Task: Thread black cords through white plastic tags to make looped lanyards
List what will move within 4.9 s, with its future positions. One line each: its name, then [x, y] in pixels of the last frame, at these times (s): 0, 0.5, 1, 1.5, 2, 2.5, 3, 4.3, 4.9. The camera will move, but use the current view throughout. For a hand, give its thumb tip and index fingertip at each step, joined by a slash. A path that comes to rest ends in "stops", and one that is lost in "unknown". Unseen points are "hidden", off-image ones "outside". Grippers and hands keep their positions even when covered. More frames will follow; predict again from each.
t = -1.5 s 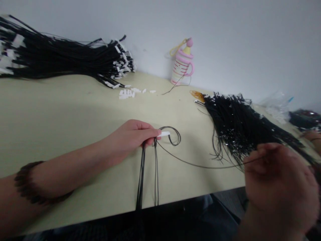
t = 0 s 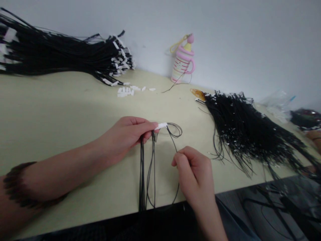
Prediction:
black cords with white plastic tags: [159, 128] [158, 127] [158, 128] [158, 128] [166, 142] [167, 144] [156, 116] [161, 129] [157, 126]
left hand: [161, 128]/[158, 135] [160, 127]/[159, 133] [161, 125]/[159, 134] [160, 125]/[154, 136] [167, 139]/[158, 149] [168, 141]/[159, 153] [157, 115]/[148, 126] [161, 127]/[150, 140] [157, 124]/[148, 137]
right hand: [180, 155]/[175, 170] [178, 155]/[176, 169] [178, 155]/[176, 170] [177, 154]/[176, 169] [176, 151]/[172, 158] [176, 151]/[172, 161] [174, 156]/[171, 159] [158, 157]/[154, 170] [234, 176]/[236, 180]

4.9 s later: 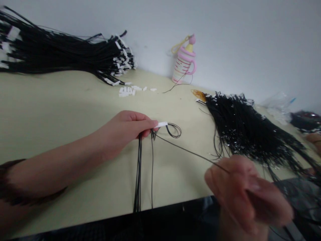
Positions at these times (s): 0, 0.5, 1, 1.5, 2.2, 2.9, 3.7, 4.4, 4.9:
black cords with white plastic tags: [159, 126] [157, 127] [158, 127] [158, 126] [161, 130] [167, 142] [171, 174] [158, 130] [159, 131]
left hand: [159, 124]/[149, 137] [158, 125]/[148, 138] [158, 125]/[152, 135] [159, 125]/[151, 136] [161, 128]/[151, 140] [168, 140]/[156, 151] [167, 165]/[155, 174] [159, 128]/[148, 141] [160, 129]/[157, 139]
right hand: [235, 177]/[237, 181] [238, 146]/[239, 140] [174, 155]/[168, 164] [174, 153]/[168, 162] [175, 151]/[170, 158] [177, 151]/[171, 157] [186, 145]/[185, 140] [221, 161]/[217, 160] [213, 145]/[207, 148]

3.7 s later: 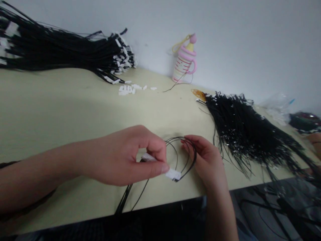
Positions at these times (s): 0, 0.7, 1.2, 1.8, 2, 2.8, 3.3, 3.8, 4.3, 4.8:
black cords with white plastic tags: [170, 173] [158, 129] [158, 130] [158, 127] [159, 128] [159, 128] [161, 130] [165, 140] [165, 139] [166, 142]
left hand: [167, 164]/[154, 173] [159, 127]/[148, 140] [160, 127]/[156, 138] [159, 126]/[154, 135] [160, 128]/[155, 135] [160, 127]/[154, 137] [161, 128]/[157, 139] [165, 137]/[155, 149] [165, 136]/[157, 148] [164, 140]/[155, 152]
right hand: [186, 144]/[185, 139] [220, 160]/[217, 159] [213, 144]/[207, 147] [177, 154]/[182, 171] [176, 154]/[182, 171] [176, 153]/[174, 169] [175, 150]/[173, 163] [176, 151]/[170, 161] [177, 150]/[172, 159] [175, 151]/[169, 159]

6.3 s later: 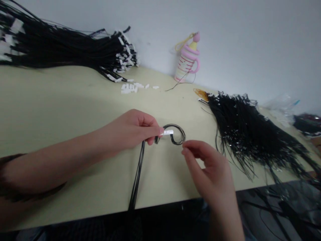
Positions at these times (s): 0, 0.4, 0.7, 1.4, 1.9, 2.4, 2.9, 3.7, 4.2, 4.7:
black cords with white plastic tags: [165, 133] [162, 135] [163, 130] [164, 133] [165, 133] [162, 130] [162, 130] [161, 128] [161, 128] [169, 137]
left hand: [166, 131]/[155, 143] [165, 133]/[156, 144] [165, 127]/[162, 136] [167, 130]/[163, 144] [168, 130]/[165, 141] [165, 126]/[166, 134] [165, 127]/[165, 135] [164, 125]/[163, 133] [165, 125]/[163, 133] [171, 135]/[162, 150]
right hand: [187, 149]/[184, 143] [168, 153]/[166, 136] [156, 157]/[148, 161] [162, 153]/[160, 164] [157, 164]/[156, 163] unknown

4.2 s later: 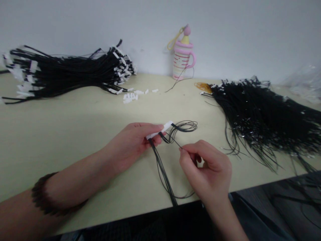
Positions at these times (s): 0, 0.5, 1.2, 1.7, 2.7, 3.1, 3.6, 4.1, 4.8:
black cords with white plastic tags: [162, 131] [172, 138] [179, 175] [166, 133] [161, 130] stops
left hand: [166, 127]/[166, 135] [173, 136]/[166, 152] [175, 171]/[163, 187] [167, 131]/[163, 144] [164, 127]/[161, 138] stops
right hand: [186, 151]/[182, 159] [178, 151]/[171, 154] [196, 143]/[193, 130] [163, 161]/[160, 167] unknown

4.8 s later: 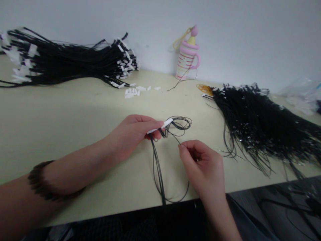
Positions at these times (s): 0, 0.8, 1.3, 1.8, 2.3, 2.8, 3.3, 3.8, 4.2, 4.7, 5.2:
black cords with white plastic tags: [163, 127] [164, 126] [172, 136] [172, 136] [162, 120] [181, 156] [166, 131] [166, 130] [168, 131] [162, 127] [162, 126]
left hand: [166, 123]/[163, 134] [167, 124]/[163, 136] [174, 134]/[167, 150] [175, 135]/[167, 150] [165, 117]/[161, 127] [179, 153]/[170, 163] [167, 130]/[160, 142] [168, 128]/[163, 139] [169, 129]/[164, 140] [166, 124]/[161, 135] [166, 123]/[161, 134]
right hand: [182, 148]/[178, 152] [180, 147]/[178, 155] [178, 150]/[172, 155] [179, 149]/[172, 152] [182, 153]/[179, 154] [202, 146]/[201, 130] [161, 160]/[158, 158] [159, 159]/[153, 159] [161, 161]/[158, 161] unknown

